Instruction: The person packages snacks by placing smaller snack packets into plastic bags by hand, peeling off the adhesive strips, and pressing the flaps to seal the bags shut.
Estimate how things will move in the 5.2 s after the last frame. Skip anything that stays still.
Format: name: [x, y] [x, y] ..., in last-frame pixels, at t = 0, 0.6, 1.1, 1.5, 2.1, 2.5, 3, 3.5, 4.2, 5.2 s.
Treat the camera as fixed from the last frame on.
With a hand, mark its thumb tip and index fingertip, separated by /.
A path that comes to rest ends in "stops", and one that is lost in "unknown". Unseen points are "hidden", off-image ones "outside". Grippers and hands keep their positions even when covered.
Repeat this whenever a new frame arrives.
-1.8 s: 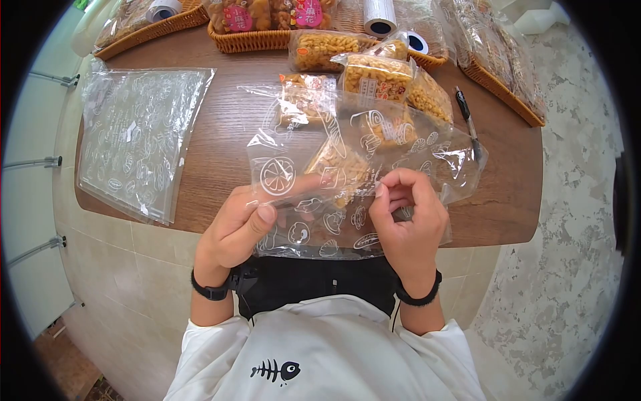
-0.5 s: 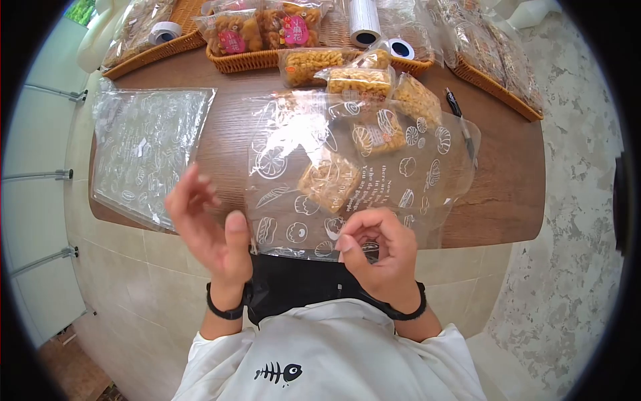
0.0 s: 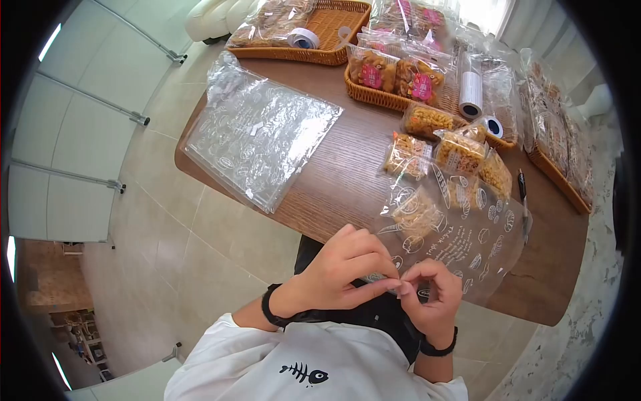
stack of clear plastic bags: [260, 137] [260, 137] [271, 141] [282, 148] [280, 146] [279, 148] [279, 149] [272, 149] stops
left hand: [392, 285]/[392, 276] [227, 102]/[220, 103] [214, 76]/[212, 86] [217, 78]/[215, 88] [220, 94]/[215, 94] [219, 105]/[219, 102] [210, 120]/[221, 107] [220, 105]/[219, 100] [212, 104]/[217, 93] [407, 242]/[409, 212]
right hand: [397, 284]/[405, 277] [420, 267]/[426, 266] stops

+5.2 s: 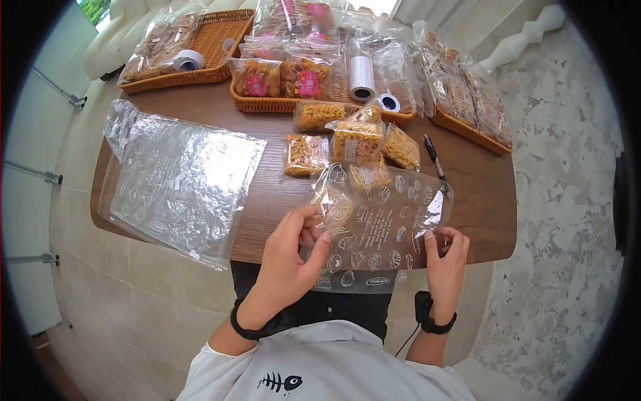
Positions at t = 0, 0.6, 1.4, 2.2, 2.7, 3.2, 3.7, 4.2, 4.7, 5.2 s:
clear plastic bag with white printed drawings: [376, 226] [354, 257] [304, 185] [286, 193] [281, 192] [283, 195] [278, 198] [257, 236] [204, 194] [226, 186]
left hand: [327, 237]/[319, 209] [270, 233]/[279, 223] [162, 205]/[185, 198] [169, 197]/[202, 194] [165, 194]/[197, 189] [166, 199]/[199, 195] [165, 199]/[183, 199] [137, 212]/[152, 221] [110, 137]/[118, 131] [307, 237]/[292, 213]
right hand: [431, 236]/[445, 232] [417, 250]/[426, 237] [320, 307]/[307, 260] [292, 299]/[289, 290] [297, 295]/[291, 288] [299, 293]/[297, 292] [304, 296]/[300, 288] [363, 256]/[352, 256] [288, 272]/[264, 259] [281, 308]/[273, 301]

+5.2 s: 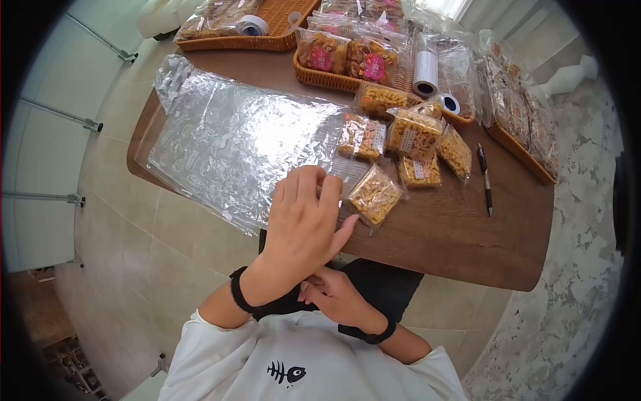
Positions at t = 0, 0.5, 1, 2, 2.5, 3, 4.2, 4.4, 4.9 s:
clear plastic bag with white printed drawings: [275, 150] [264, 151] [262, 151] [285, 149] [303, 164] [289, 162] [288, 173] [288, 172] [298, 171]
square yellow snack packet: [375, 195] [375, 195] [376, 201] [359, 216] [321, 189] [262, 164] [224, 166] [229, 162] [237, 157]
left hand: [348, 219]/[339, 191] [313, 214]/[317, 197] [290, 216]/[292, 207] [304, 222]/[309, 209] [325, 250]/[336, 245] [325, 264]/[334, 257] [205, 197]/[198, 171] [220, 186]/[218, 160] [248, 171]/[244, 146]
right hand: [302, 287]/[296, 278] [367, 251]/[382, 223] [370, 226]/[393, 186] [385, 220]/[362, 208] [344, 203]/[332, 185] [288, 165]/[281, 161] [267, 223]/[253, 188] [273, 226]/[259, 194] [280, 232]/[266, 202]

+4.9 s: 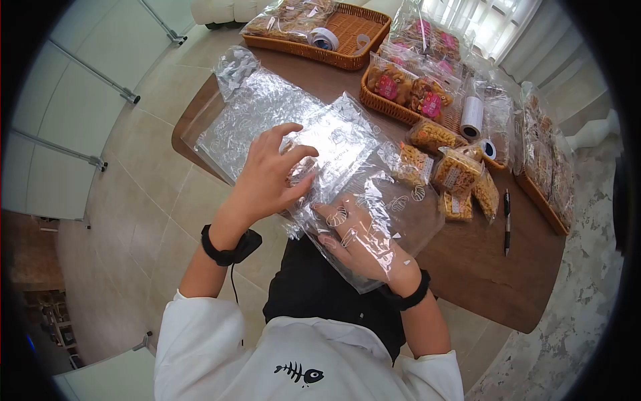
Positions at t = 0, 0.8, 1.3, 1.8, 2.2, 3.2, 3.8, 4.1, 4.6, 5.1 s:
clear plastic bag with white printed drawings: [356, 185] [354, 186] [343, 177] [327, 177] [318, 203] [329, 197] [329, 197] [334, 200] [323, 196] [315, 202]
square yellow snack packet: [298, 160] [297, 162] [286, 164] [286, 164] [286, 164] [286, 164] [286, 164] [278, 167] stops
left hand: [309, 176]/[310, 152] [311, 187]/[314, 166] [379, 279]/[377, 257] [378, 280]/[366, 268] [365, 290]/[346, 274] [239, 173]/[234, 162] [244, 179]/[242, 170] [292, 217]/[276, 193] [283, 208]/[265, 185] [313, 244]/[307, 231]
right hand: [327, 237]/[320, 208] [325, 239]/[324, 203] [332, 237]/[321, 195] [320, 222]/[314, 169] [312, 231]/[314, 173] [327, 235]/[311, 197] [326, 235]/[315, 194] [320, 220]/[316, 169] [310, 217]/[308, 163] [376, 248]/[372, 218]

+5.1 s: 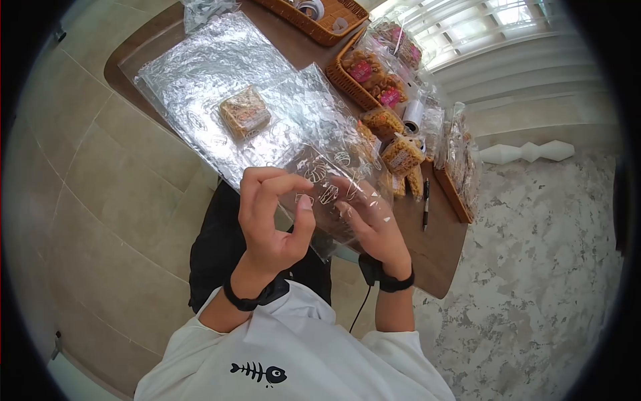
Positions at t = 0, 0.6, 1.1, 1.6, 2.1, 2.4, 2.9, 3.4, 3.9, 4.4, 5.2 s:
clear plastic bag with white printed drawings: [316, 155] [318, 163] [309, 152] [308, 145] [300, 145] [300, 144] [298, 143] [298, 140] [309, 144] [316, 149] [306, 142]
square yellow snack packet: [402, 156] [399, 153] [400, 228] [338, 192] [308, 127] [297, 108] [288, 101] [275, 102] [281, 98] stops
square yellow snack packet: [397, 184] [397, 184] [397, 184] [397, 184] [397, 184] [397, 184] [397, 184] [397, 184] [397, 184] [394, 180] [341, 186]
left hand: [302, 200]/[304, 185] [333, 215]/[337, 209] [351, 229]/[374, 199] [356, 236]/[372, 214] [357, 236]/[369, 217] [357, 237]/[369, 220] [359, 235]/[370, 218] [358, 234]/[369, 219] [355, 227]/[377, 211] stops
right hand: [341, 211]/[337, 183] [404, 161]/[414, 138] [413, 222]/[414, 205] [355, 192]/[349, 171] [315, 158]/[324, 126] [309, 155]/[315, 123] [304, 152]/[308, 120] [292, 148]/[296, 117] [329, 157]/[328, 131] [382, 184]/[408, 183] [350, 213]/[351, 184]

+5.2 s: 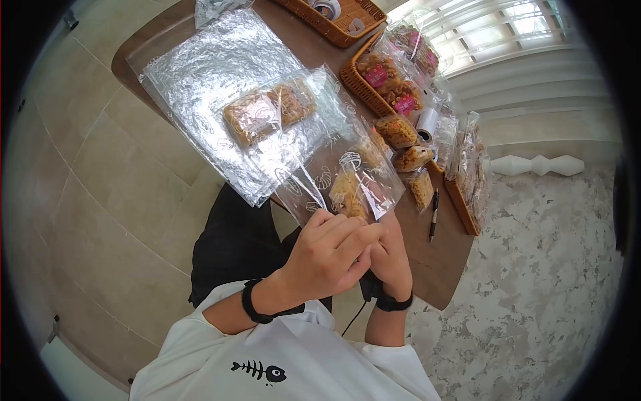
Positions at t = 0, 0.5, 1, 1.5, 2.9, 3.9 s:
square yellow snack packet: [350, 195] [326, 135] [328, 120] [307, 151] [280, 157] [281, 157]
right hand: [357, 225]/[360, 194] [335, 185]/[332, 152] [321, 156]/[332, 120] [317, 175]/[333, 132] [316, 175]/[306, 133] [317, 170]/[306, 144]

